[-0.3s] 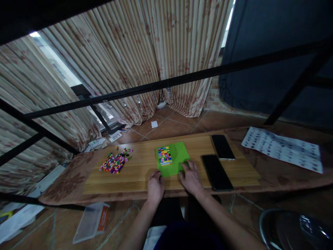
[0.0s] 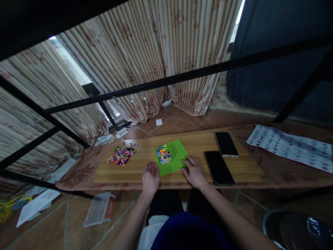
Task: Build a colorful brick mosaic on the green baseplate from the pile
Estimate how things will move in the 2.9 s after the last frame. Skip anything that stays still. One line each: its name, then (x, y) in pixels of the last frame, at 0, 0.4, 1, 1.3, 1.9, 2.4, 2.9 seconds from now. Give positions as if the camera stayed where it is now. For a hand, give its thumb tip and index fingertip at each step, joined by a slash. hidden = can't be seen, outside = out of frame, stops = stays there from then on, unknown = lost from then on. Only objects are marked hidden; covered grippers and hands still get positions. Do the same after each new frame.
green baseplate with colorful brick mosaic: (172, 157) (174, 157) (178, 154) (180, 152) stops
left hand: (158, 167)/(158, 162) (170, 142)/(165, 137) (170, 143)/(167, 139) (170, 143)/(167, 139) (173, 142)/(170, 139) (179, 141)/(176, 138) (176, 164)/(175, 158)
right hand: (184, 168)/(182, 161) (196, 186)/(190, 179) (206, 204)/(198, 201) (208, 203)/(200, 199) (221, 201)/(213, 193) (227, 174)/(234, 163) (223, 156)/(235, 149)

